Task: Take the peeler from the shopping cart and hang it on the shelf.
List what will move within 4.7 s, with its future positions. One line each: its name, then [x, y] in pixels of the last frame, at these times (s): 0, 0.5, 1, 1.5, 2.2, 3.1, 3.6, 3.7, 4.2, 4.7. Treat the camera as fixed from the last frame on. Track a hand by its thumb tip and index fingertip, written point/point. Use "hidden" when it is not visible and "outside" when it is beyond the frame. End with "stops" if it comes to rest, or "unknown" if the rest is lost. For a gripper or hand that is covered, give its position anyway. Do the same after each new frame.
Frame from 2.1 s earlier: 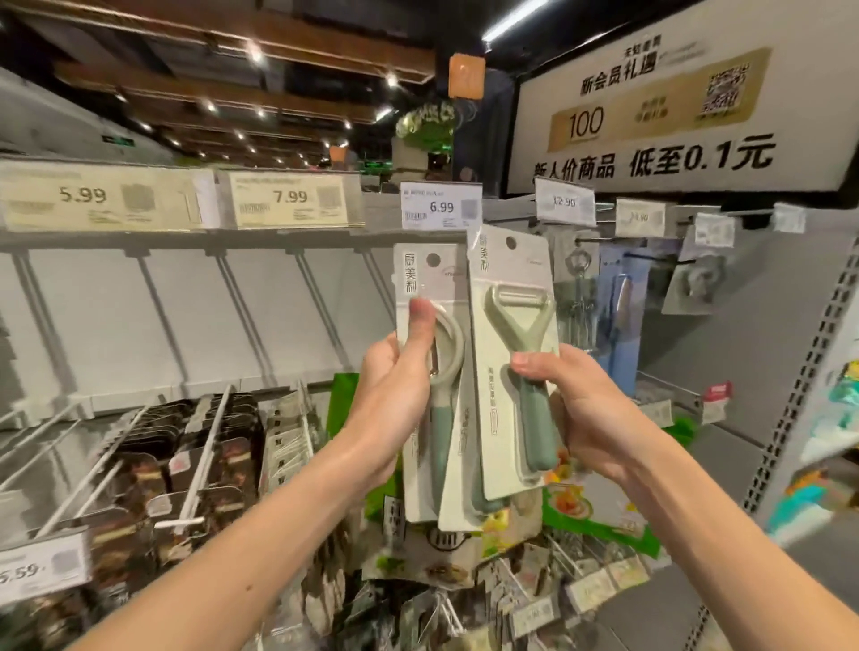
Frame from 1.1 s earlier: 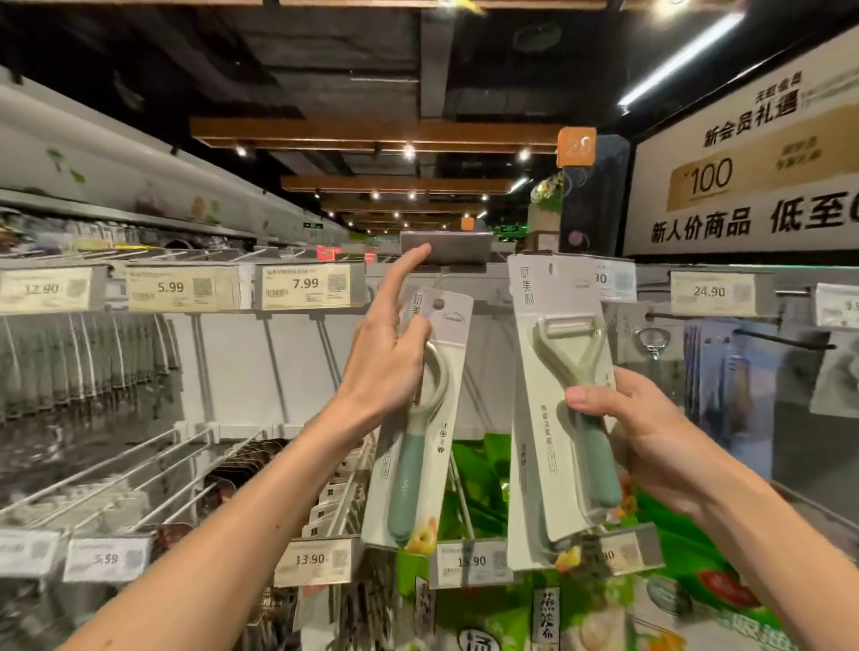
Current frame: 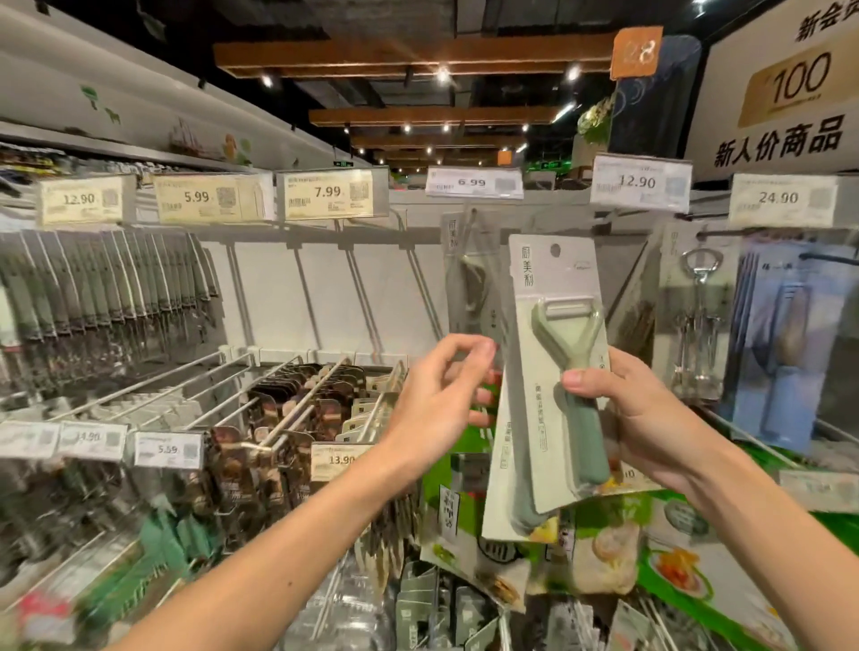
green loop-head peeler on card: [513, 423] [475, 402] [410, 384] [432, 329] [456, 311] [475, 297] stops
green Y-shaped peeler on card: [566, 372] [571, 377] [608, 373] [595, 378] [585, 361] [356, 385] [321, 306] [318, 301] [333, 302] [335, 298]
white 6.99 price tag: [474, 183] [474, 183] [474, 183] [481, 146] [472, 144] [473, 195] stops
yellow 7.99 price tag: [330, 195] [330, 195] [330, 195] [330, 195] [330, 195] [330, 195] [343, 150] [343, 147] [362, 197] [362, 197]
left hand: [493, 345]/[505, 353] [449, 368]/[475, 383] [456, 283]/[445, 278] [459, 231]/[449, 145] [464, 249]/[433, 150] [352, 314]/[333, 274] [320, 233]/[293, 148] [326, 224]/[293, 142] [354, 323]/[347, 263] [332, 322]/[337, 266]
right hand: [563, 394]/[533, 359] [552, 395]/[541, 366] [584, 390]/[575, 362] [572, 389]/[562, 363] [571, 362]/[551, 340] [355, 372]/[387, 299] [336, 296]/[365, 230] [335, 288]/[368, 223] [342, 334]/[381, 243] [361, 339]/[391, 271]

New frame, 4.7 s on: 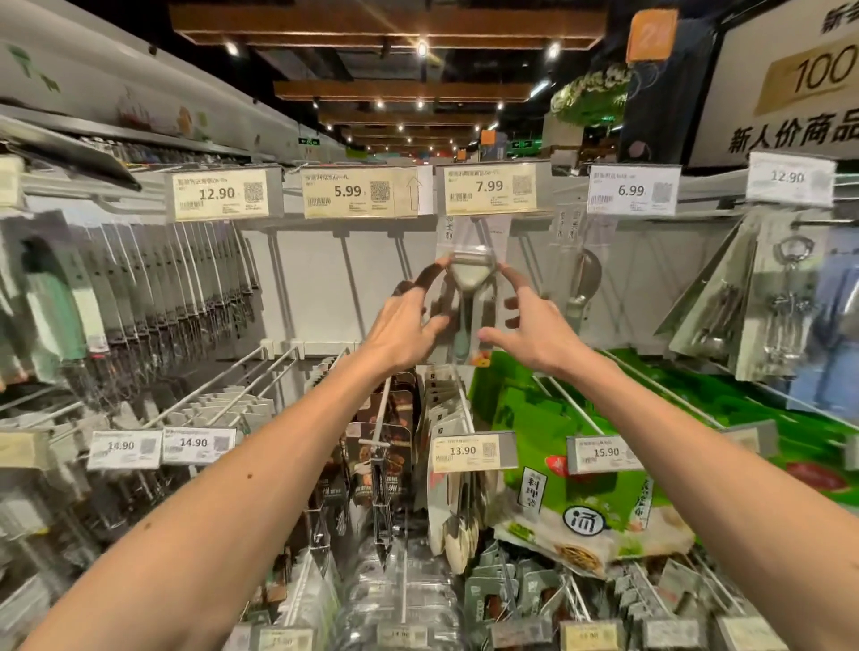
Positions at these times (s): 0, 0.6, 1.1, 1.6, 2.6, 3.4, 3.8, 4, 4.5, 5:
left hand: [444, 316]/[445, 258] outside outside outside outside outside outside outside unknown
right hand: [478, 331]/[501, 263] outside outside outside outside outside outside outside outside unknown

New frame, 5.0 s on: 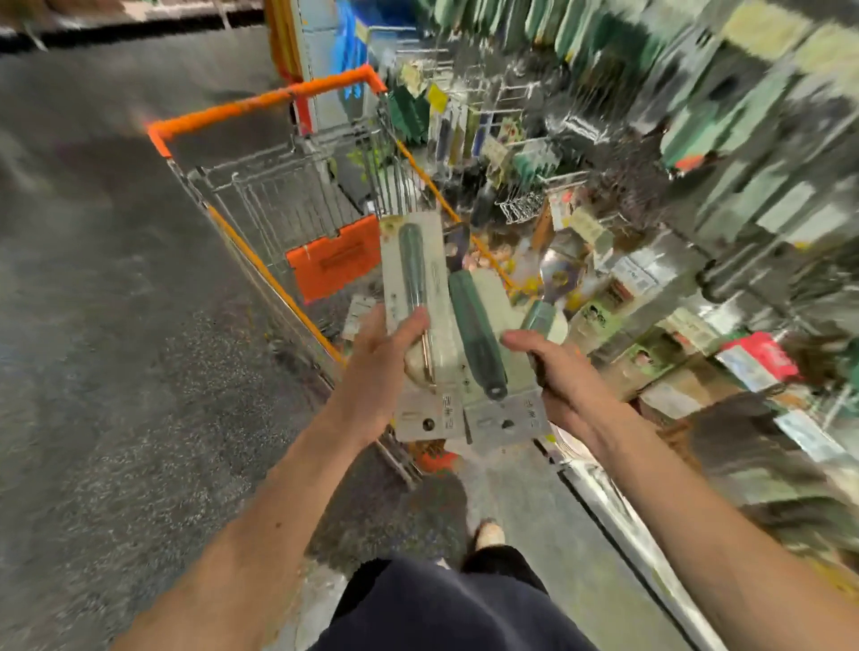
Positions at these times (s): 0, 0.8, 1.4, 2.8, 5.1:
left hand: [438, 296]/[424, 293] outside unknown

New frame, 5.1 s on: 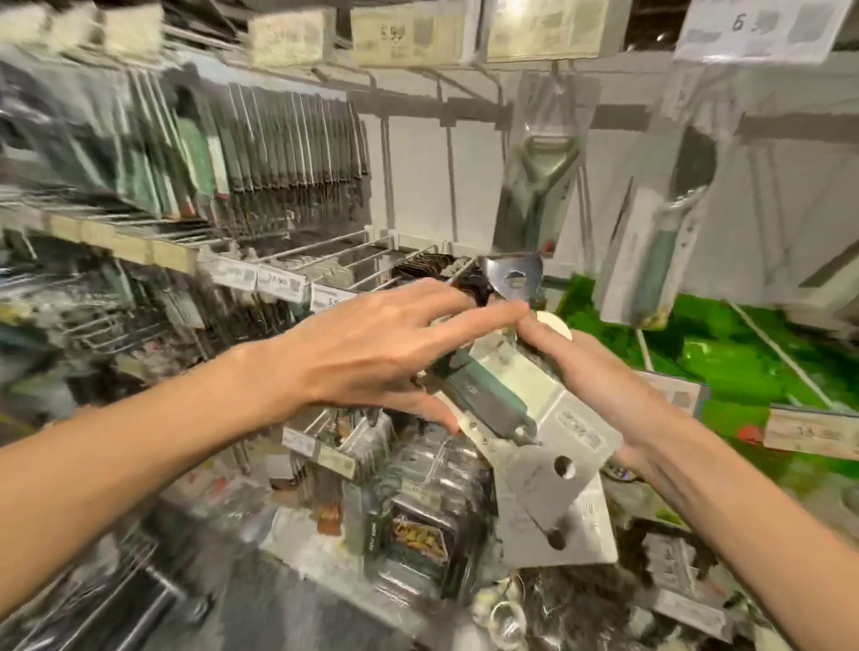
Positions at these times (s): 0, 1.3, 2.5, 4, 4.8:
metal-head green peeler on card: [490, 400] [115, 138] [211, 145] [137, 124] hidden
metal-head green peeler on card: [540, 389] [231, 207] [235, 188] [143, 238] [225, 160]
left hand: [467, 412]/[512, 295] [187, 118]/[171, 80] [244, 114]/[245, 88] [107, 256]/[138, 236] [195, 123]/[191, 75]
right hand: [504, 312]/[484, 331] [206, 140]/[223, 159] [206, 126]/[224, 145] [110, 245]/[138, 214] [199, 93]/[233, 68]

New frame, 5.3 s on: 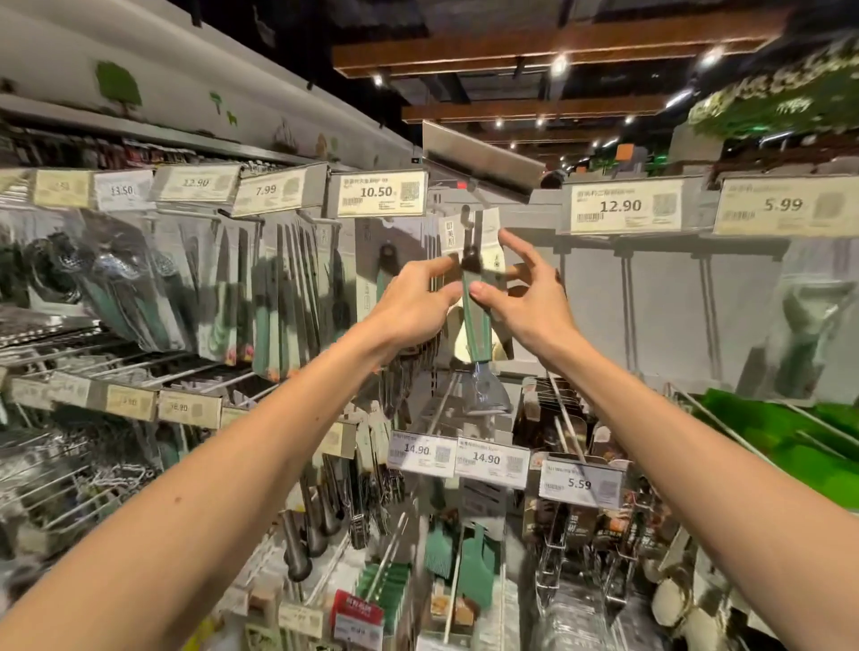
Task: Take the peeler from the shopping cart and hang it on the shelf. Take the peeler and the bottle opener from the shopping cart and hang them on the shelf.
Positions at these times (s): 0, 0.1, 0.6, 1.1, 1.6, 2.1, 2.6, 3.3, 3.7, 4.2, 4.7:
metal-head green peeler on card: [478, 315] [476, 314] [468, 299] stops
left hand: [462, 283]/[447, 252] [460, 289]/[449, 256] [448, 309]/[454, 275] outside outside outside outside outside outside outside outside
right hand: [467, 280]/[498, 227] [469, 283]/[500, 227] [507, 334]/[503, 307] outside outside outside outside outside outside outside outside

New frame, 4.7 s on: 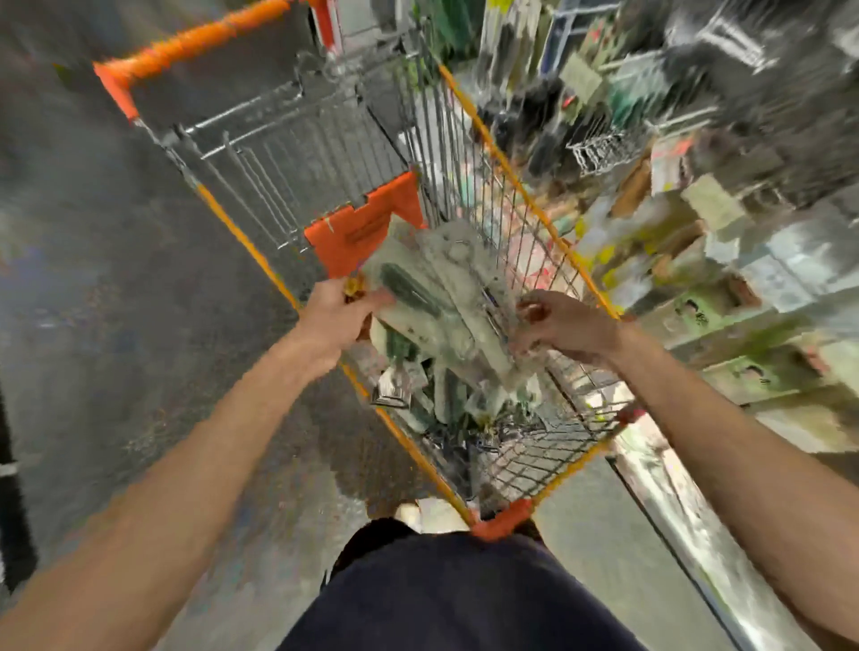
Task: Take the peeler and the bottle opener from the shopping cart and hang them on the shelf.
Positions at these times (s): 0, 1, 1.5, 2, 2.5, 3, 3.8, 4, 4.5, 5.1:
metal-head green peeler on card: [393, 349] outside hidden hidden hidden hidden hidden hidden hidden hidden

